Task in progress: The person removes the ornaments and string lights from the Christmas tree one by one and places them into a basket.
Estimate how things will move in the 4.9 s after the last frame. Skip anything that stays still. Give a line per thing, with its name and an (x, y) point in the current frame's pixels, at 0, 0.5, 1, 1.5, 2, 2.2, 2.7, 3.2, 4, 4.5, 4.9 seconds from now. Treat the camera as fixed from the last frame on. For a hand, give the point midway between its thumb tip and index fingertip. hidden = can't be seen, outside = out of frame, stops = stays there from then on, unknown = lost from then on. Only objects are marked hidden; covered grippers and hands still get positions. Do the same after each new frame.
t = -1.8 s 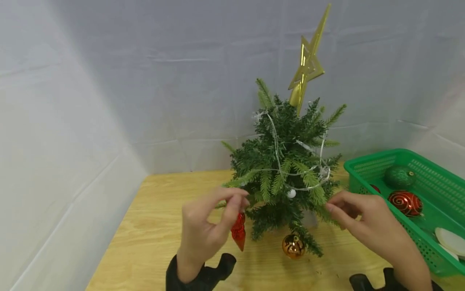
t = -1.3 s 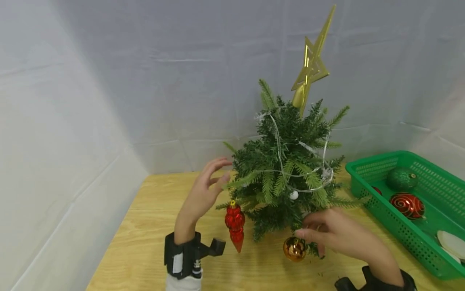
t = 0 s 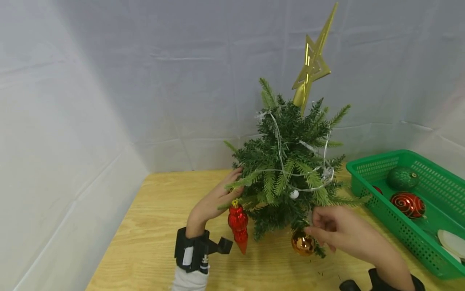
gold ball ornament: (303, 242) (308, 259) (333, 236) (366, 170) (391, 170) (400, 176) (390, 180) (406, 226) (385, 207) hidden hidden
right hand: (302, 231) (309, 240) (340, 217) (374, 189) (385, 184) (389, 187) (385, 191) (393, 193) (398, 193) unknown

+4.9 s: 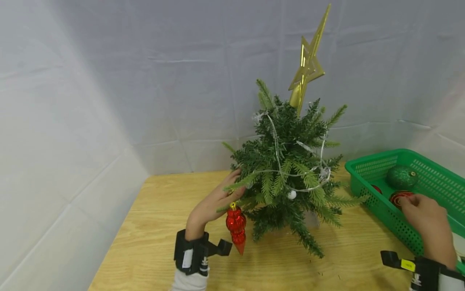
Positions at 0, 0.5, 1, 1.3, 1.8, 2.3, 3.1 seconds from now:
right hand: (393, 200) (393, 199) (393, 188) (389, 183) (346, 183) (326, 182) (290, 205)

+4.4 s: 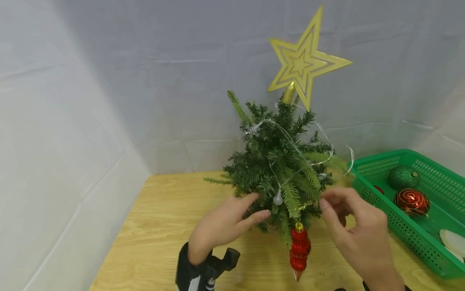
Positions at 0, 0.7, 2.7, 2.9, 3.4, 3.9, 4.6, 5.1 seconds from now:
red pointed finial ornament: (299, 249) (299, 249) hidden (297, 250) (301, 242) (295, 252) (317, 253) (365, 220)
right hand: (314, 196) (291, 211) unknown

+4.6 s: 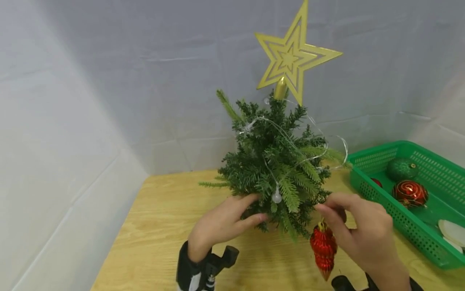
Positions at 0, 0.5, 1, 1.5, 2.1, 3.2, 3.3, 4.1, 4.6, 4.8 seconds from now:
red pointed finial ornament: (323, 249) (365, 210) (395, 190) (406, 178) (412, 186) (394, 186) (394, 186) (404, 186) (392, 176) (384, 183)
right hand: (315, 207) (381, 169) (420, 161) (428, 162) (417, 166) (395, 183) (393, 183) (397, 188) (389, 186) (387, 186)

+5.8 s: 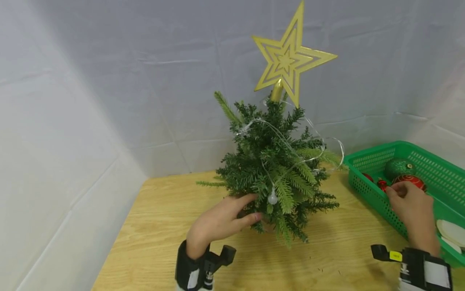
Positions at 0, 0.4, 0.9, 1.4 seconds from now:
right hand: (379, 187) (372, 169) (327, 120) (284, 94)

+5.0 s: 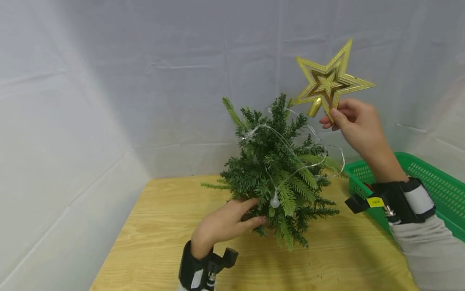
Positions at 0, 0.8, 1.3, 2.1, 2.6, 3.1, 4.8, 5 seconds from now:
gold star tree topper: hidden (342, 108) (348, 124) (359, 144) (369, 151) (384, 160) (397, 188) (397, 192)

